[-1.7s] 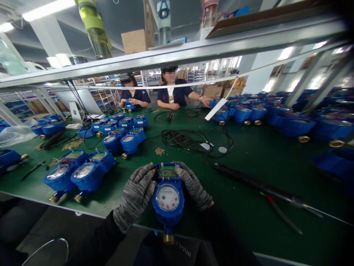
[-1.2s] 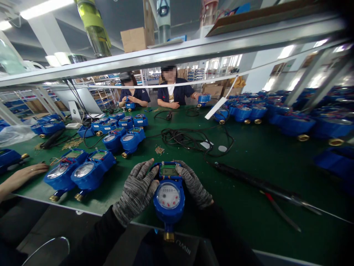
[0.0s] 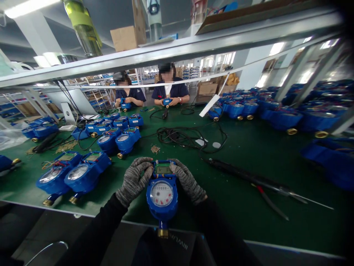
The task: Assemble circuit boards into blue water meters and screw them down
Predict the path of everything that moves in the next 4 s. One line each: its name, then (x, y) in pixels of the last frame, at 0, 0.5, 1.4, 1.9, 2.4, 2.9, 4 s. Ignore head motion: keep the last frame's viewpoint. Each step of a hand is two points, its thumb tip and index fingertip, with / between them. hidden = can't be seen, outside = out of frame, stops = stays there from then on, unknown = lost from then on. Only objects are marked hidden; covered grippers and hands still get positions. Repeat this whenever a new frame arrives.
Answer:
left hand: (151, 168)/(154, 167) (152, 169)/(156, 163) (156, 172)/(156, 174) (156, 173)/(159, 174) (157, 171)/(155, 168) (152, 174)/(156, 171) (150, 179)/(155, 175)

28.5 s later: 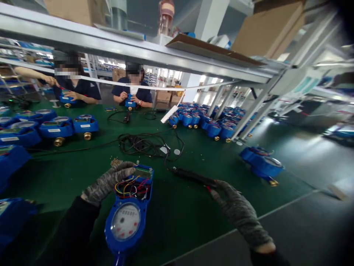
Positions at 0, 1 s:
black electric screwdriver: (195, 177) (209, 170)
right hand: (210, 192)/(213, 182) (216, 174)/(218, 170)

